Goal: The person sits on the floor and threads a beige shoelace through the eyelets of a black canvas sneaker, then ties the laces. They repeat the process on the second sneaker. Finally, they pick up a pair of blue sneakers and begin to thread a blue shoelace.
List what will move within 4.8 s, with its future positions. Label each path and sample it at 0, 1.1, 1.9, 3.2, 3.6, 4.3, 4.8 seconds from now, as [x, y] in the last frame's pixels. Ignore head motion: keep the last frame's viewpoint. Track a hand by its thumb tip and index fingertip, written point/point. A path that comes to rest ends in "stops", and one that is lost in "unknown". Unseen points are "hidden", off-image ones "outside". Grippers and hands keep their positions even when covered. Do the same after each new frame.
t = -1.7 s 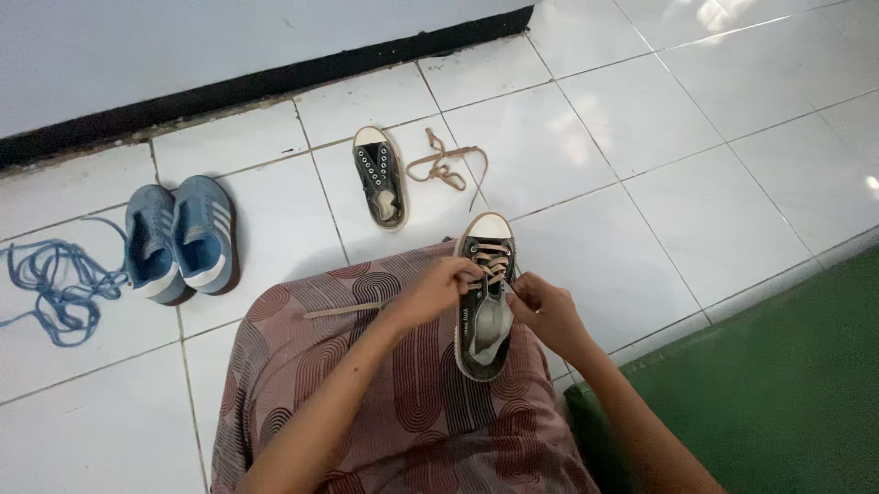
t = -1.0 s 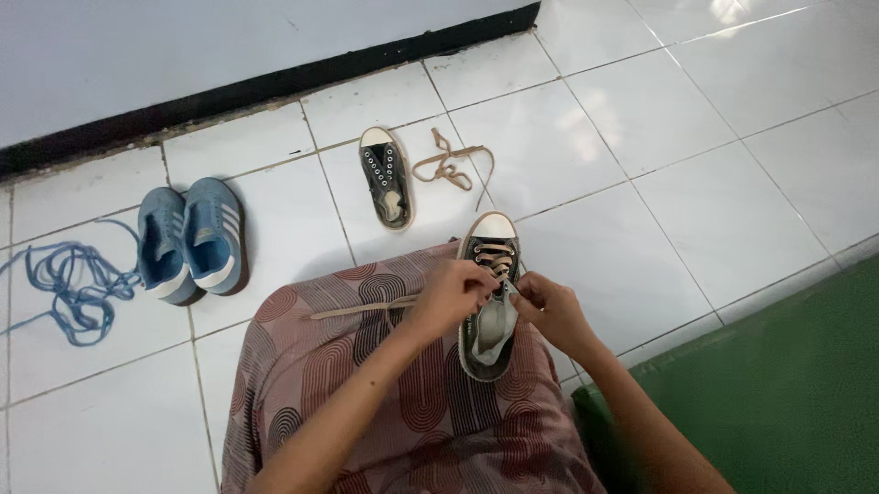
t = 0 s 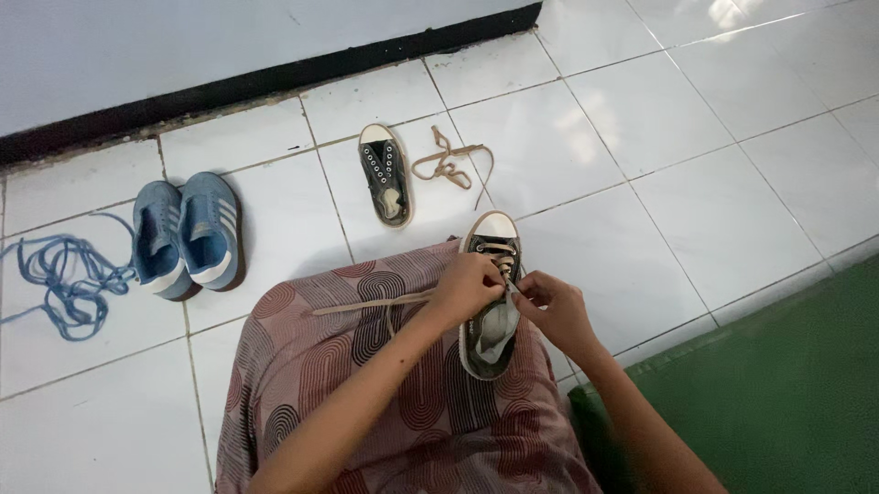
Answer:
beige shoelace: [499, 266] [496, 269] [492, 263] [478, 277] [485, 272] [484, 273] [493, 266]
left hand: [503, 289]/[503, 283] [474, 295]/[462, 294] [467, 289]/[469, 287] [224, 314]/[214, 313] [378, 270]/[380, 257] [379, 258]/[371, 267] [491, 280]/[478, 287]
right hand: [515, 297]/[518, 295] [822, 213]/[794, 222] [490, 293]/[488, 283] [503, 301]/[519, 298] [500, 301]/[521, 302] [502, 303]/[516, 293] [513, 300]/[514, 289]

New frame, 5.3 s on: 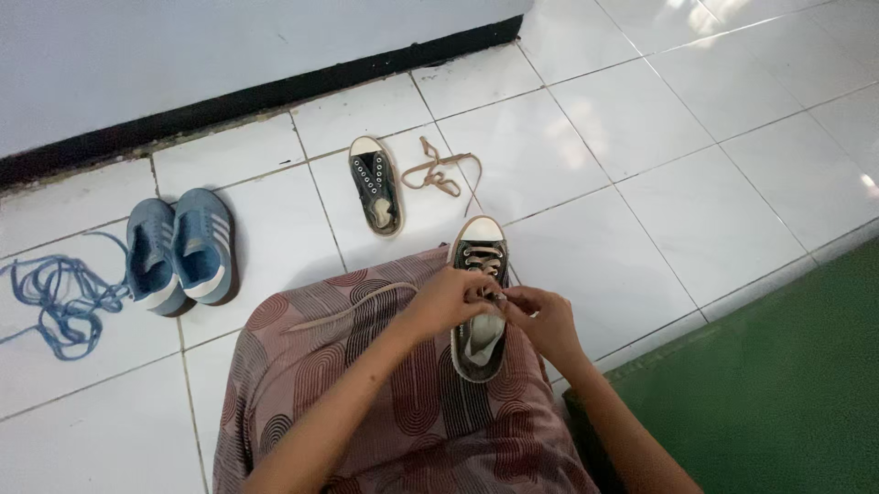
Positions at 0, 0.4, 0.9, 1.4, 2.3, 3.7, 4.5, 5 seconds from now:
black canvas sneaker: [479, 299] [480, 298] [478, 303] [480, 297] [479, 297] [481, 301] [477, 308] [492, 313]
beige shoelace: [481, 268] [482, 266] [481, 272] [484, 269] [486, 268] [482, 283] [476, 284] [497, 287]
left hand: [493, 310]/[494, 291] [481, 315]/[483, 308] [485, 317]/[486, 316] [485, 304]/[480, 305] [495, 298]/[491, 296] [452, 318]/[452, 307] [460, 312]/[453, 296] [497, 337]/[475, 299]
right hand: [505, 303]/[508, 295] [504, 303]/[506, 292] [504, 305]/[504, 295] [504, 303]/[504, 292] [509, 294]/[503, 295] [510, 325]/[521, 315] [497, 314]/[495, 310] [502, 309]/[506, 301]

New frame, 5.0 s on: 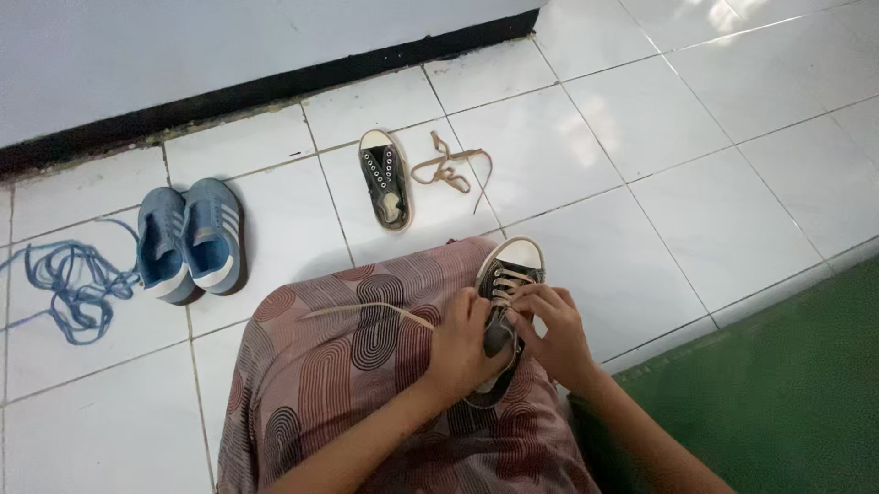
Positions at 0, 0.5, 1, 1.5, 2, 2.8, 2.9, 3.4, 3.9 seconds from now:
black canvas sneaker: [503, 318] [505, 317] [506, 325] [498, 316] [340, 169] [309, 206] stops
beige shoelace: [508, 292] [513, 292] [510, 313] [502, 306] [336, 153] [305, 189] stops
black canvas sneaker: [385, 180] [385, 180] [385, 180] [385, 180] [385, 180] [379, 180] [382, 189] [451, 226] [480, 313]
left hand: [508, 344]/[487, 305] [515, 338]/[488, 334] [471, 351]/[477, 333] [471, 341]/[472, 308] [324, 199]/[304, 151] [386, 204]/[363, 170] [381, 193]/[365, 170] [418, 231]/[411, 194] [458, 316]/[454, 275]
right hand: [514, 316]/[518, 308] [524, 320]/[526, 312] [501, 364]/[506, 353] [497, 359]/[508, 349] [353, 186]/[369, 186] [396, 192]/[400, 175] [399, 190]/[404, 187] [478, 236]/[486, 240] [486, 321]/[493, 289]

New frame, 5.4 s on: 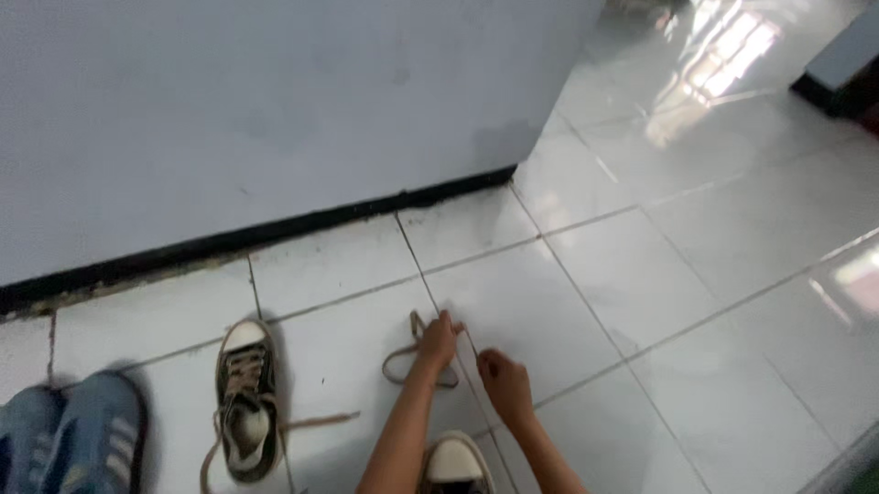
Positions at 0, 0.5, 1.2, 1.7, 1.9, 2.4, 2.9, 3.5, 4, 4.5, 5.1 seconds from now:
black canvas sneaker: [455, 473] [455, 473] [455, 473] [455, 473] [455, 473] [455, 473] [455, 473] [455, 473] [455, 473] [455, 473] outside
beige shoelace: [423, 350] [418, 378] outside [418, 448] outside outside outside outside outside outside outside
left hand: [453, 332]/[447, 316] [443, 356]/[439, 349] unknown
right hand: [482, 359]/[481, 364] [502, 370]/[508, 358] outside outside [744, 343]/[700, 342] outside outside outside outside outside outside

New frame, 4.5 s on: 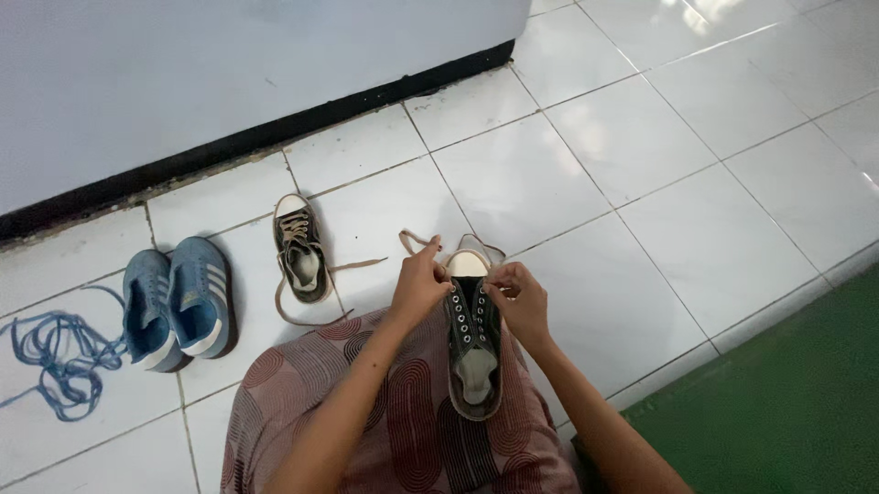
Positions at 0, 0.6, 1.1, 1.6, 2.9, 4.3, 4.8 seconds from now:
beige shoelace: [453, 244] [456, 246] [438, 251] [423, 269] [439, 261] [432, 289] [458, 334]
left hand: [450, 286]/[439, 235] [456, 283]/[445, 264] [468, 300]/[456, 288] [476, 294]/[474, 285] [472, 284]/[471, 283] [422, 226]/[426, 217] [459, 322]/[460, 322]
right hand: [490, 285]/[497, 278] [487, 289]/[500, 271] [473, 301]/[489, 287] [490, 297]/[486, 271] [471, 291]/[466, 289] [467, 296]/[464, 289] [468, 298]/[465, 297]

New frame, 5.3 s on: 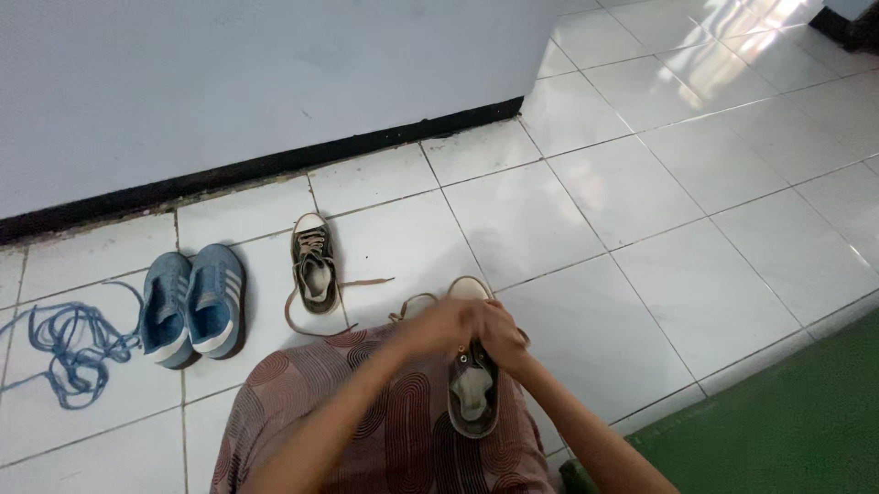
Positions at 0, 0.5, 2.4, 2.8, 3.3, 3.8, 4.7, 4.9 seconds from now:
beige shoelace: [433, 313] [437, 299] [556, 245] [483, 361] [476, 336] stops
left hand: [472, 330]/[473, 328] [474, 364]/[462, 300] [481, 325]/[477, 303] [476, 327]/[472, 315] [471, 311]/[468, 310] [469, 303]/[472, 303] stops
right hand: [474, 318]/[471, 314] [468, 313]/[469, 313] [700, 44]/[657, 61] [497, 342]/[480, 333] [500, 328]/[501, 323] [498, 314]/[497, 308] [501, 307]/[497, 316] [501, 306]/[496, 314]

